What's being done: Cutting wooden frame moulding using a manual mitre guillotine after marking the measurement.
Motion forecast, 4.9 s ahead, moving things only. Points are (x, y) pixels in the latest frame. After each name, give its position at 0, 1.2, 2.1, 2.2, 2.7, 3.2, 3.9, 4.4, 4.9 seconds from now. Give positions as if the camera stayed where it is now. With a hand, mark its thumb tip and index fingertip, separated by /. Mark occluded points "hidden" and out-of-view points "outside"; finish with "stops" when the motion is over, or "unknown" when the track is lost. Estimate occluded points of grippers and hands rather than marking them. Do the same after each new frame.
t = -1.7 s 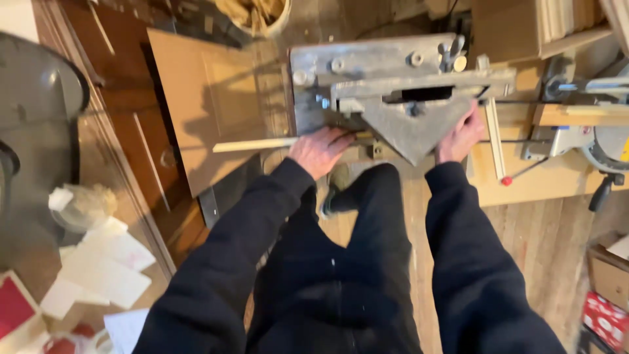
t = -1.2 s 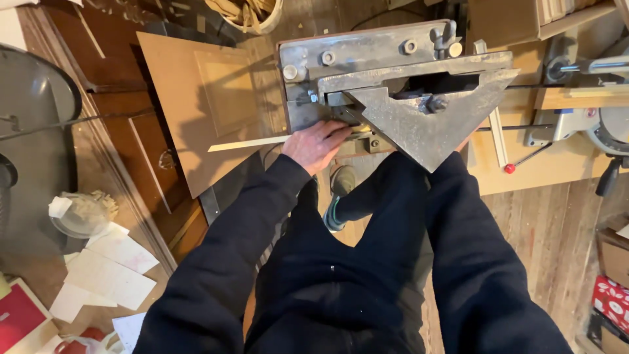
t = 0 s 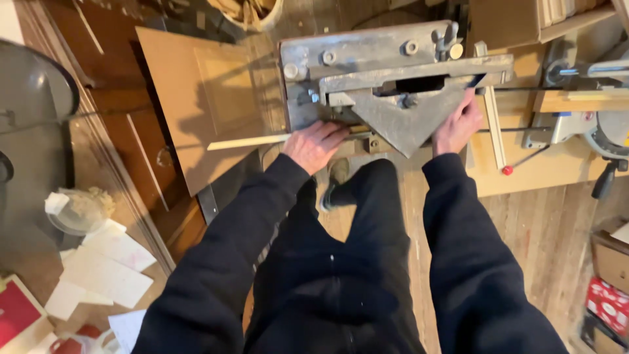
right hand: (469, 91)/(456, 100) (481, 105)/(464, 86) (448, 89)/(429, 80) (437, 90)/(418, 82) (430, 116)/(411, 109) (456, 136)/(437, 126) (460, 103)/(433, 95) (459, 98)/(429, 90) (468, 96)/(456, 107)

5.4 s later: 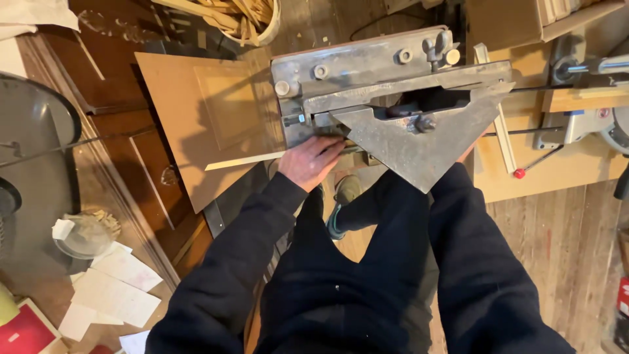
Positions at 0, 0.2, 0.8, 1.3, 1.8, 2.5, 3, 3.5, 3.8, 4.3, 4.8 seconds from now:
right hand: (476, 110)/(446, 96) (472, 109)/(445, 101) (470, 98)/(454, 102) (480, 107)/(458, 91) (482, 106)/(444, 87) (468, 99)/(457, 104) (478, 116)/(435, 96) (477, 112)/(431, 94) (482, 115)/(432, 93) (478, 110)/(452, 102) (472, 99)/(463, 103)

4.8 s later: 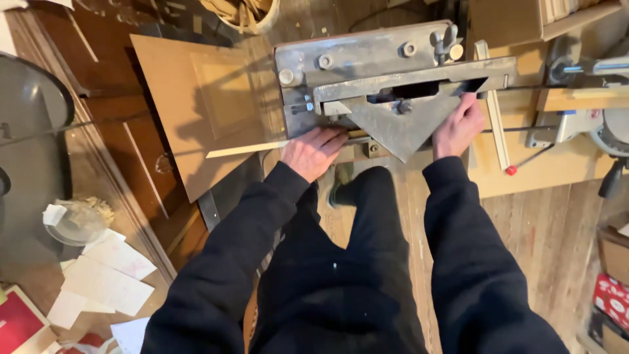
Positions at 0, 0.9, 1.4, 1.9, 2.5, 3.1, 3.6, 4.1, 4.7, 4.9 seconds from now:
light wooden moulding strip: (283, 145) (284, 146) (281, 145) (267, 165) (320, 287) hidden hidden hidden hidden hidden
light wooden moulding strip: (493, 110) (493, 110) (493, 110) (507, 114) (506, 124) hidden hidden outside outside outside
left hand: (338, 149)/(344, 136) (338, 151)/(347, 136) (344, 147)/(343, 127) (293, 172)/(304, 159) (292, 270)/(301, 218) unknown
right hand: (470, 95)/(460, 100) (474, 105)/(455, 88) (480, 107)/(462, 86) (486, 99)/(486, 97) (522, 141)/(514, 123) outside (523, 191)/(557, 127) (489, 175)/(503, 129) (501, 214)/(548, 145) outside

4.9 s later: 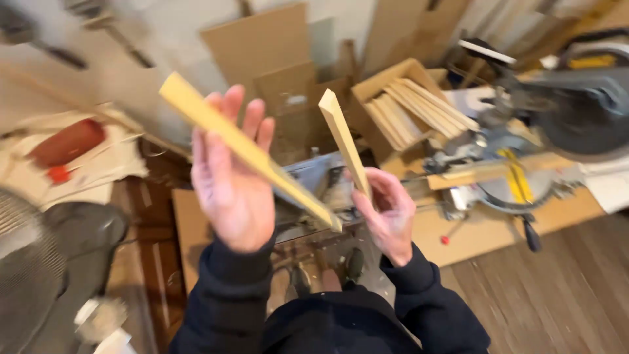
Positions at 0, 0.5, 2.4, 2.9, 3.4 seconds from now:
light wooden moulding strip: (246, 149) (456, 106) hidden hidden hidden
light wooden moulding strip: (348, 148) (489, 141) hidden outside outside
left hand: (224, 138)/(228, 101) (383, 164)/(367, 135) (280, 266)/(274, 254) unknown
right hand: (352, 195)/(358, 173) (471, 177)/(475, 163) unknown

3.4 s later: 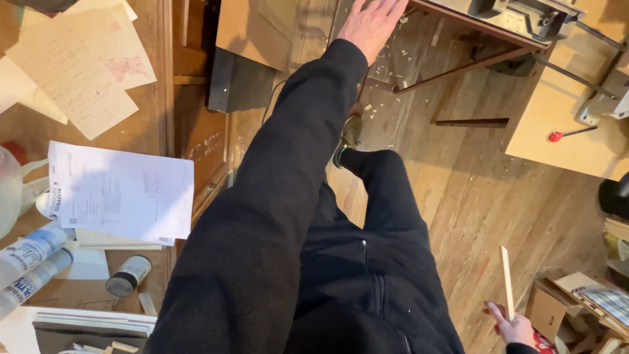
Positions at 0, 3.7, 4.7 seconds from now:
light wooden moulding strip: (508, 287) (581, 246) (594, 155)
left hand: (375, 27)/outside (354, 170)/(348, 167) (435, 211)/(431, 208)
right hand: (490, 305)/(489, 310) (594, 261)/(590, 251) (580, 188)/(588, 177)

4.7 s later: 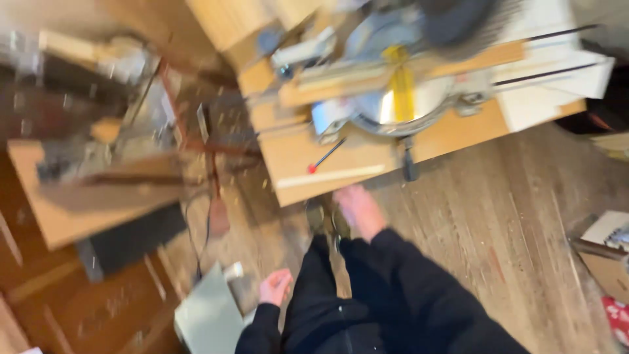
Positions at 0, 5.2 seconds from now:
left hand: (289, 274)/(289, 271) (228, 141)/(222, 140)

